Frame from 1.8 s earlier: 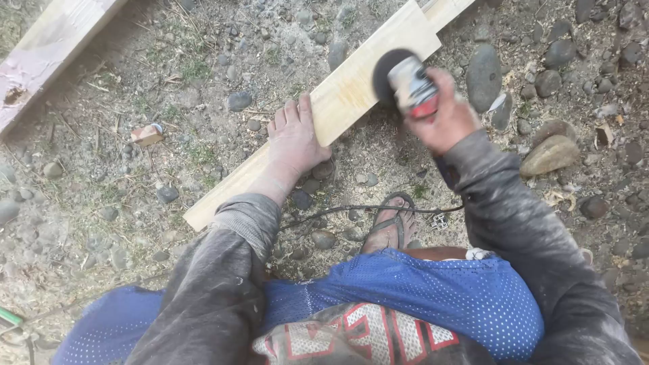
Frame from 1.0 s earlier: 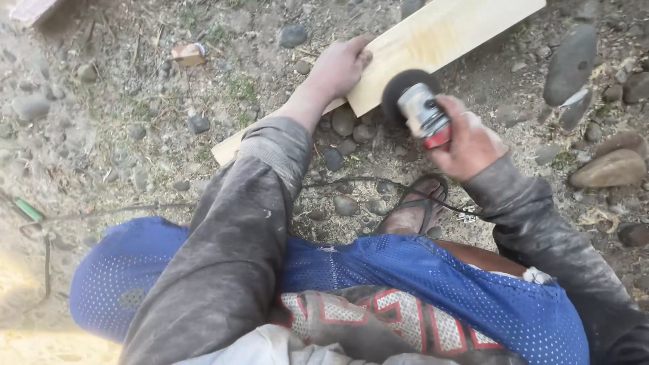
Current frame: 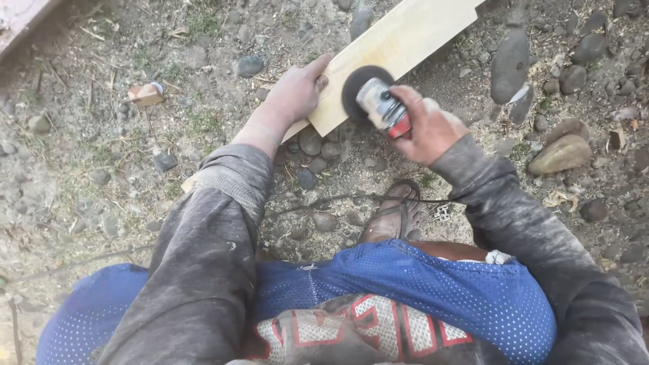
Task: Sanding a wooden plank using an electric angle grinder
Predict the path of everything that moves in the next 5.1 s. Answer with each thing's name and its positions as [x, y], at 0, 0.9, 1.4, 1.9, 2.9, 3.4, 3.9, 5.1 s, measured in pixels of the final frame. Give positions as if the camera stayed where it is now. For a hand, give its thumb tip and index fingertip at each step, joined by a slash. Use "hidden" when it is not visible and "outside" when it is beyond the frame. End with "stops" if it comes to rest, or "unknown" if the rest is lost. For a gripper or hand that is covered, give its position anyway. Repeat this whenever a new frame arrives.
red and blue angle grinder: [393, 119] [477, 75] [404, 85] [387, 83] [541, 106] [520, 150] [503, 142] [470, 70]
short wide wooden plank: [389, 52] [388, 57] [378, 57] [378, 51] [375, 52] [348, 61] [359, 44] [383, 70]
left hand: [324, 76]/[329, 53] [325, 80]/[332, 55] [322, 79]/[326, 55] [317, 83]/[323, 56] [308, 91]/[306, 94] [391, 140]/[408, 90] [315, 103]/[293, 42] [336, 132]/[318, 76]
right hand: [399, 132]/[397, 86] [465, 91]/[496, 37] [400, 102]/[409, 48] [390, 102]/[393, 43] [522, 107]/[592, 60] [527, 150]/[556, 116] [496, 143]/[545, 101] [453, 89]/[491, 28]

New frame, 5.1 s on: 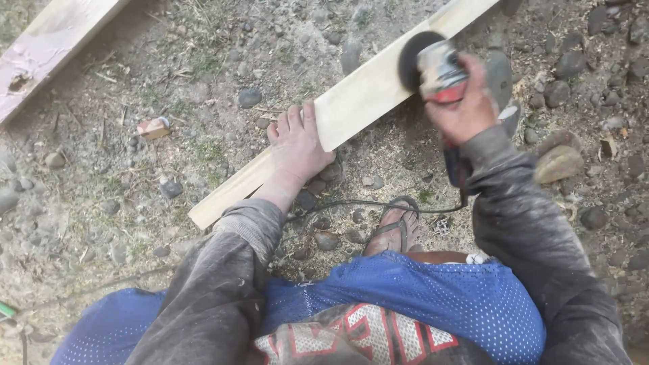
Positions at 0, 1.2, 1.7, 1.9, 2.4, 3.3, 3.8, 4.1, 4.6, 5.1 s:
red and blue angle grinder: [446, 89] [398, 139] [479, 109] [467, 156] [458, 159] [387, 107] [463, 80] [525, 91] [518, 140] [478, 129]
long narrow wooden plank with slots: [253, 177] [253, 177] [253, 177] [253, 177] [253, 177] [371, 77] [378, 80] [366, 80] [366, 112] [377, 107]
left hand: [326, 150]/[307, 100] [330, 148]/[302, 96] [325, 149]/[306, 103] [328, 152]/[299, 99] [247, 21]/outside [283, 142]/[273, 112] [276, 143]/[277, 105] [291, 135]/[279, 113] [296, 139]/[291, 103] [298, 136]/[297, 106]
right hand: [432, 107]/[462, 51] [395, 155]/[401, 112] [459, 121]/[497, 79] [464, 152]/[495, 117] [451, 162]/[445, 152] [381, 129]/[394, 73] [451, 98]/[481, 46] [510, 89]/[574, 52] [501, 139]/[565, 107] [457, 144]/[496, 104]

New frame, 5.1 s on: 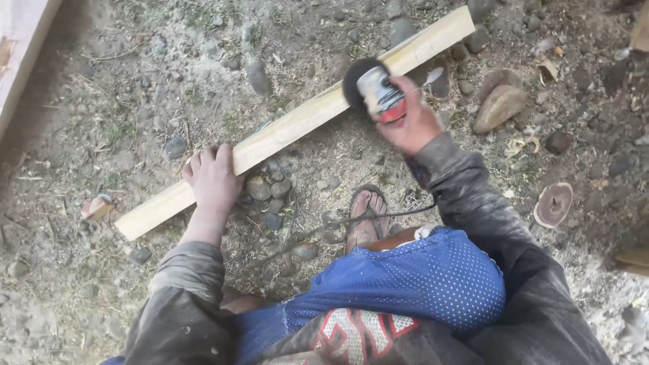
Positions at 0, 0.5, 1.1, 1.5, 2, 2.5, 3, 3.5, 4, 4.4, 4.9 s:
red and blue angle grinder: [388, 106] [488, 61] [443, 77] [458, 63] [461, 60] [412, 98] [453, 76] [373, 107] [329, 135] [355, 122] [405, 97]
long narrow wooden plank with slots: [299, 121] [302, 123] [294, 129] [289, 134] [288, 131] [285, 131] [280, 134] [289, 125] [286, 120] [286, 124] [361, 68]
left hand: [241, 175]/[228, 149] [239, 173]/[228, 155] [242, 174]/[227, 153] [240, 173]/[229, 153] [239, 174]/[225, 152] [238, 175]/[223, 150] [234, 173]/[221, 152] [231, 184]/[210, 163] [216, 185]/[196, 165] [223, 186]/[199, 165] [288, 152]/[267, 120]
right hand: [378, 127]/[392, 78] [475, 63]/[513, 22] [433, 92]/[459, 43] [443, 68]/[485, 26] [448, 69]/[483, 20] [400, 114]/[426, 64] [436, 89]/[467, 43] [368, 120]/[372, 70] [333, 148]/[316, 110] [347, 138]/[352, 93] [391, 106]/[414, 52]

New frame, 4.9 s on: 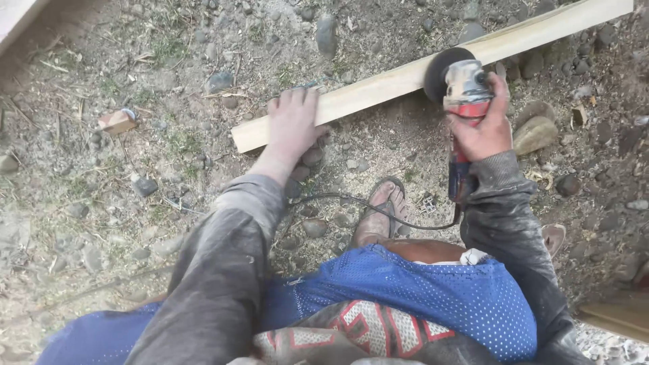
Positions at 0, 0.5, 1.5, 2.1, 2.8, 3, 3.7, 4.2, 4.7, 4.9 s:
red and blue angle grinder: [467, 112] [436, 109] [483, 91] [470, 108] [389, 116] [325, 133] [291, 147] [371, 124] [382, 114] [304, 139]
long narrow wooden plank with slots: [431, 69] [415, 75] [419, 77] [417, 76] [371, 88] [353, 92] [352, 93] [382, 77] [351, 91] [351, 91]
left hand: [323, 130]/[313, 91] [271, 147]/[257, 116] [275, 145]/[256, 118] [271, 150]/[256, 120] [214, 104]/[237, 126] [197, 104]/[231, 110] [188, 102]/[237, 122] [237, 135]/[232, 126] [347, 169]/[338, 177] [307, 142]/[326, 155]
right hand: [449, 116]/[494, 70] [425, 120]/[452, 73] [465, 100]/[508, 59] [456, 119]/[485, 77] [387, 135]/[397, 83] [333, 152]/[319, 97] [304, 161]/[281, 119] [376, 143]/[368, 92] [380, 135]/[386, 83] [309, 155]/[297, 114]

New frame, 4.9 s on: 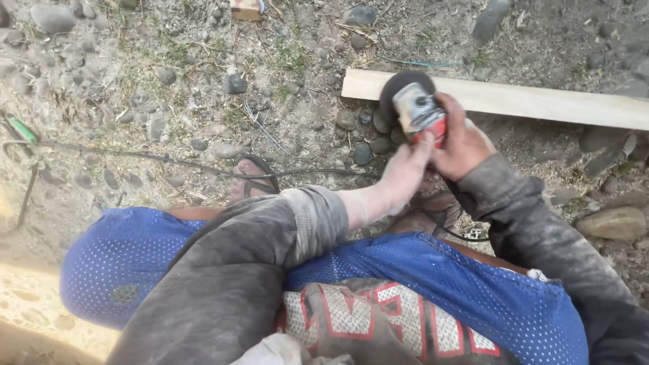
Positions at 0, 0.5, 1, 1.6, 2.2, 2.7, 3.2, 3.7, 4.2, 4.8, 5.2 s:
red and blue angle grinder: [426, 124] [415, 118] [433, 139] [470, 146] [439, 128] [464, 134] [413, 124] [512, 140] [472, 141] [461, 139] [568, 175]
long narrow wooden plank with slots: [512, 101] [512, 101] [512, 101] [549, 114] [531, 113] [534, 113] [539, 115] [569, 111] [528, 113] [566, 112] [587, 118]
left hand: [433, 129]/[430, 151] [420, 109]/[414, 135] [348, 40]/[355, 69] [368, 87]/[372, 73] [363, 37]/[381, 73] [355, 41]/[376, 67] [366, 33]/[382, 78] [367, 85]/[368, 76] [371, 39]/[370, 73] [370, 91]/[364, 74] [370, 100]/[369, 76]
right hand: [420, 141]/[436, 96] [414, 148]/[424, 95] [435, 162]/[449, 108] [467, 172]/[487, 118] [439, 152]/[450, 98] [463, 162]/[479, 103] [419, 146]/[423, 90] [501, 167]/[533, 109] [473, 166]/[490, 113] [463, 162]/[480, 108] [551, 194]/[599, 152]

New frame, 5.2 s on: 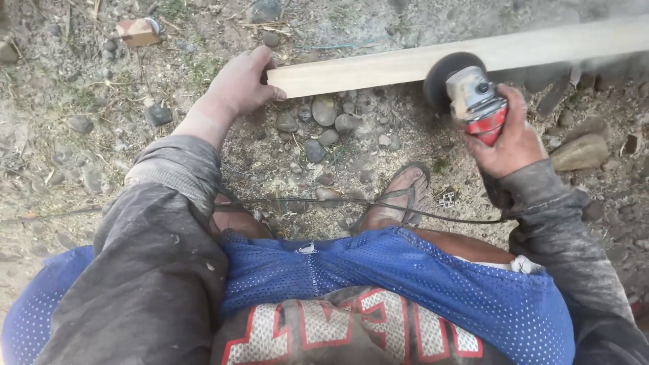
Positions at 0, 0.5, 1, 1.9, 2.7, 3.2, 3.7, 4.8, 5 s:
red and blue angle grinder: [483, 116] [426, 112] [601, 86] [446, 93] [490, 101] [519, 108] [487, 100] [636, 34] [577, 37]
long narrow wooden plank with slots: [467, 58] [483, 52] [471, 51] [457, 25] [413, 45] [382, 52] [390, 41] [390, 48] [388, 40]
left hand: [279, 96]/[270, 73] [285, 105]/[278, 67] [290, 94]/[285, 57] [287, 75]/[275, 54] [253, 112]/[243, 73] [279, 87]/[273, 61] [289, 77]/[283, 49] [290, 75]/[283, 51] [284, 67]/[281, 50]
right hand: [474, 138]/[502, 86] [417, 139]/[440, 82] [576, 94]/outside [437, 117]/[463, 45] [461, 128]/[509, 77] [485, 125]/[552, 84] [466, 117]/[513, 63] [618, 39]/outside [559, 50]/[626, 2]

